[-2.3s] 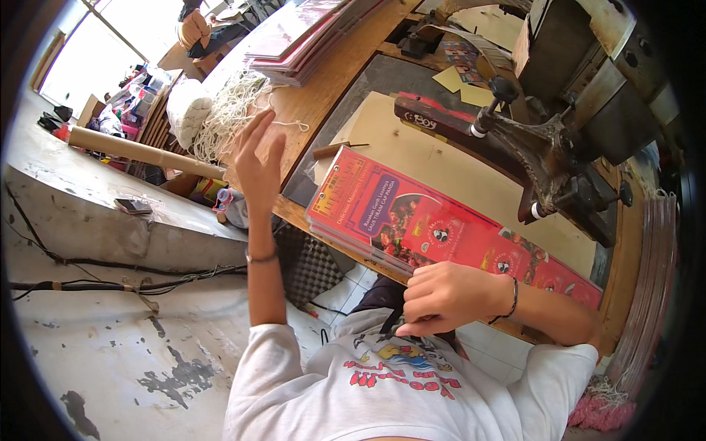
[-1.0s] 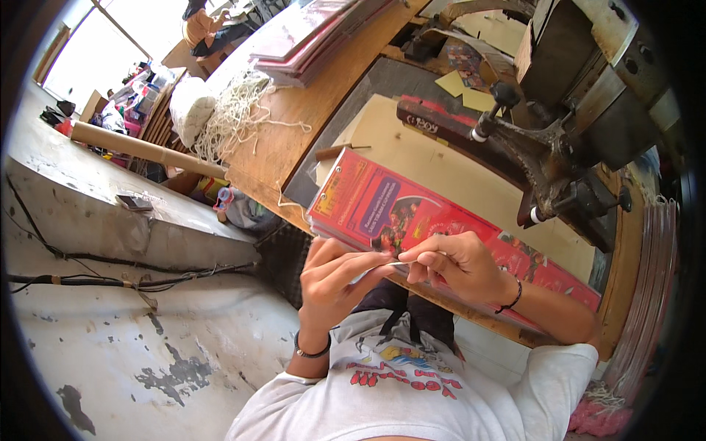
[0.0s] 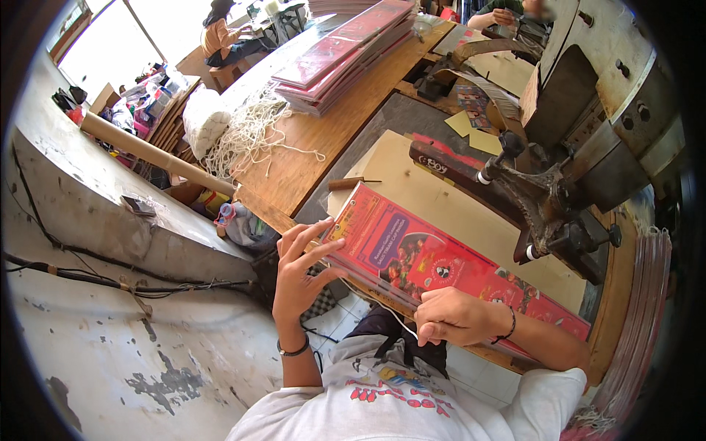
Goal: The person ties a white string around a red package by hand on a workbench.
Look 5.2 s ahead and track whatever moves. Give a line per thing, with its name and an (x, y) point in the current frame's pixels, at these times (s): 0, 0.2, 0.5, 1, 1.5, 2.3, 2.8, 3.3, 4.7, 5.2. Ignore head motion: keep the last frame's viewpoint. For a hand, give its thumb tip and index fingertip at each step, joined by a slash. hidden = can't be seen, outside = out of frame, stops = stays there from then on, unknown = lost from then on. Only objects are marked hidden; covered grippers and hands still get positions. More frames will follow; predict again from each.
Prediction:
white string: (375, 302) (377, 303) (368, 302) (407, 315) (512, 274) (442, 243) (428, 263) (424, 275) (419, 286) (416, 277)
long red printed package: (452, 268) (452, 268) (443, 277) (442, 307) (472, 316) (479, 329) (481, 324) (477, 334) stops
left hand: (348, 277)/(340, 236) (356, 275)/(353, 243) (349, 270)/(349, 251) (363, 302)/(365, 295) (393, 324)/(401, 318) (379, 327)/(388, 308) (402, 321)/(393, 298) (397, 333)/(388, 320) (385, 309)/(388, 299) (379, 302)/(381, 301)
right hand: (421, 336)/(427, 342) (420, 337)/(423, 343) (418, 341)/(420, 348) (485, 283)/(481, 275) (605, 218)/(583, 147) (414, 273)/(411, 261) (409, 282)/(401, 272) (403, 300)/(394, 286) (397, 316)/(389, 309) (397, 310)/(388, 292)

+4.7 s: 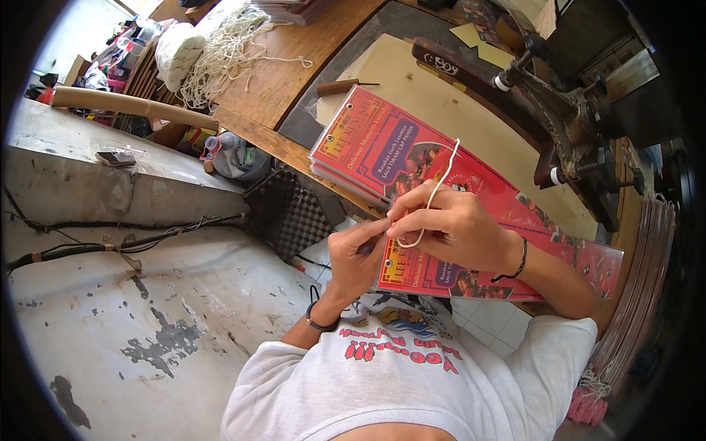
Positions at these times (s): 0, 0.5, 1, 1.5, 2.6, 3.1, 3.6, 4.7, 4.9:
white string: (429, 204) (424, 194) (404, 222) (396, 223) (377, 243) (382, 243) (375, 238) (383, 235) (392, 226)
left hand: (389, 232)/(392, 220) (381, 224)/(383, 223) (323, 212)/(326, 215) (320, 219)/(324, 217) (339, 240)/(346, 236) (375, 270)/(381, 251) (371, 248)/(371, 224) (372, 238)/(371, 232) (366, 243)/(365, 237)
right hand: (404, 240)/(396, 230) (405, 232)/(394, 209) (412, 203)/(401, 191) (413, 197)/(403, 187) (401, 255)/(388, 245) (405, 265)/(397, 256) (403, 262)/(387, 246) (403, 249)/(400, 237) (399, 259)/(397, 250)

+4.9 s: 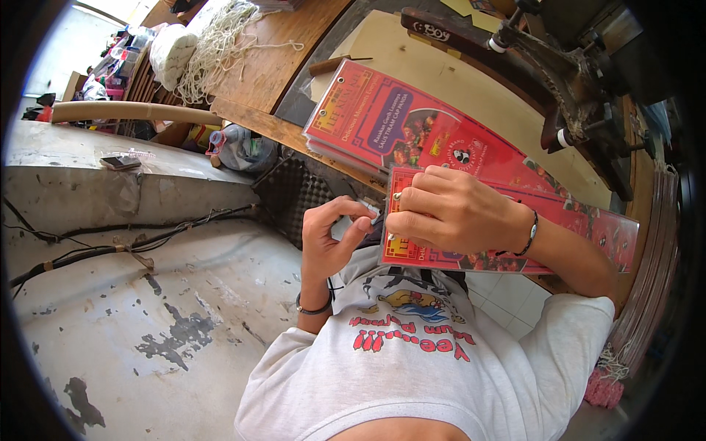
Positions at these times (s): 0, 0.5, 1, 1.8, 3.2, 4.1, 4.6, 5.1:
white string: (394, 198) (396, 198) (398, 197) (381, 227) (372, 222) (386, 228) (365, 224) (367, 224)
left hand: (370, 219)/(369, 213) (386, 242)/(390, 222) (384, 240)/(390, 229) (389, 244)/(395, 227) (381, 219)/(381, 217) (383, 223)/(382, 224) (334, 226)/(334, 221) (326, 215)/(331, 214)

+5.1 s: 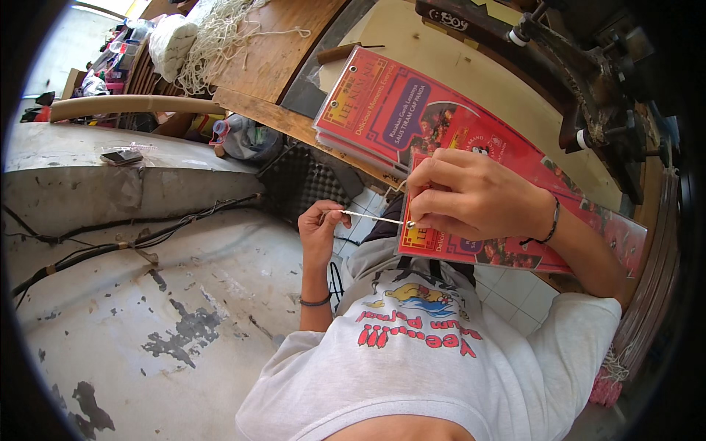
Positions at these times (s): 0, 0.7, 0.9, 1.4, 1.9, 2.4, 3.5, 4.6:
white string: (377, 218) (368, 217) (368, 217) (405, 222) (389, 223) (378, 219) (405, 197) (384, 189)
long red printed package: (514, 234) (515, 235) (515, 234) (514, 234) (515, 235) (517, 236) (532, 195) (525, 180)
left hand: (335, 208)/(339, 208) (299, 191)/(312, 215) (302, 194)/(316, 209) (396, 233)/(400, 214) (362, 217)/(370, 232) (329, 211)/(340, 222) (382, 185)/(375, 187) (347, 192)/(338, 184)
right hand: (425, 225)/(426, 214) (426, 223)/(427, 212) (423, 225)/(425, 213) (426, 225)/(428, 212) (431, 220)/(427, 210) (426, 220)/(426, 207) (404, 207)/(405, 180) (404, 192)/(408, 186)

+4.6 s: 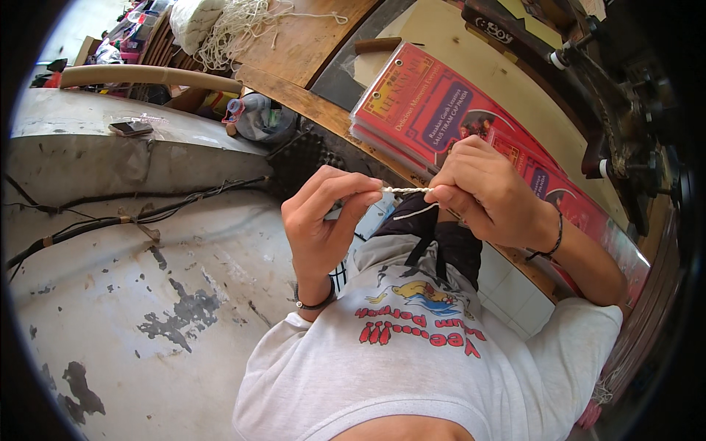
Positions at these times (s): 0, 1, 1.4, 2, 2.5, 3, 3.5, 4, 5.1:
white string: (415, 191) (410, 191) (422, 187) (428, 194) (418, 183) (417, 179) (412, 182) (410, 186) (407, 177)
left hand: (376, 190)/(370, 180) (345, 187)/(359, 205) (404, 194)/(402, 173) (394, 188)/(397, 184) (401, 199)/(388, 167) (382, 188)/(382, 167) (376, 185)/(374, 176) (356, 185)/(356, 188) (373, 195)/(348, 161)
right hand: (434, 197)/(439, 191) (435, 194)/(441, 185) (436, 190)/(441, 180) (429, 199)/(431, 176) (436, 187)/(440, 173) (437, 187)/(440, 173) (434, 191)/(434, 176) (433, 192)/(436, 181) (437, 182)/(439, 170)

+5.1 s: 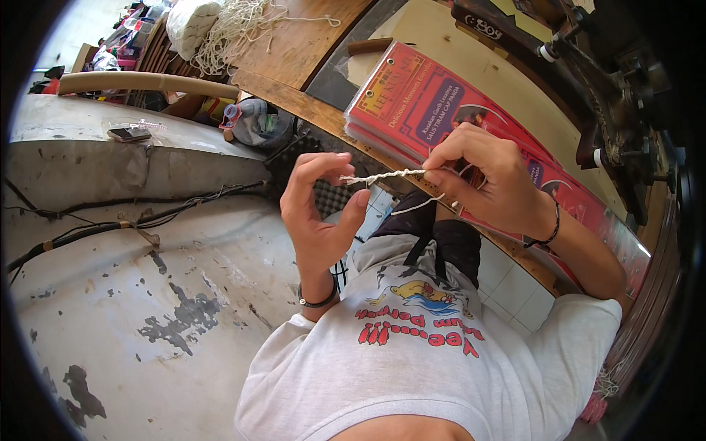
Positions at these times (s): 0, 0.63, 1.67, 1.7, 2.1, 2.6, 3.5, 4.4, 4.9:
left hand: (369, 191)/(344, 159) (378, 188)/(367, 174) (359, 185)/(356, 181) (359, 185)/(357, 181) (353, 180)/(349, 177) (351, 183)/(343, 171) (369, 174)/(366, 163) (389, 232)/(388, 217) (362, 178)/(369, 161)
right hand: (432, 177)/(434, 165) (432, 176)/(433, 165) (432, 184)/(437, 178) (432, 185)/(437, 178) (433, 187)/(439, 180) (432, 179)/(436, 169) (431, 176)/(438, 168) (427, 184)/(430, 171) (426, 202)/(426, 169)

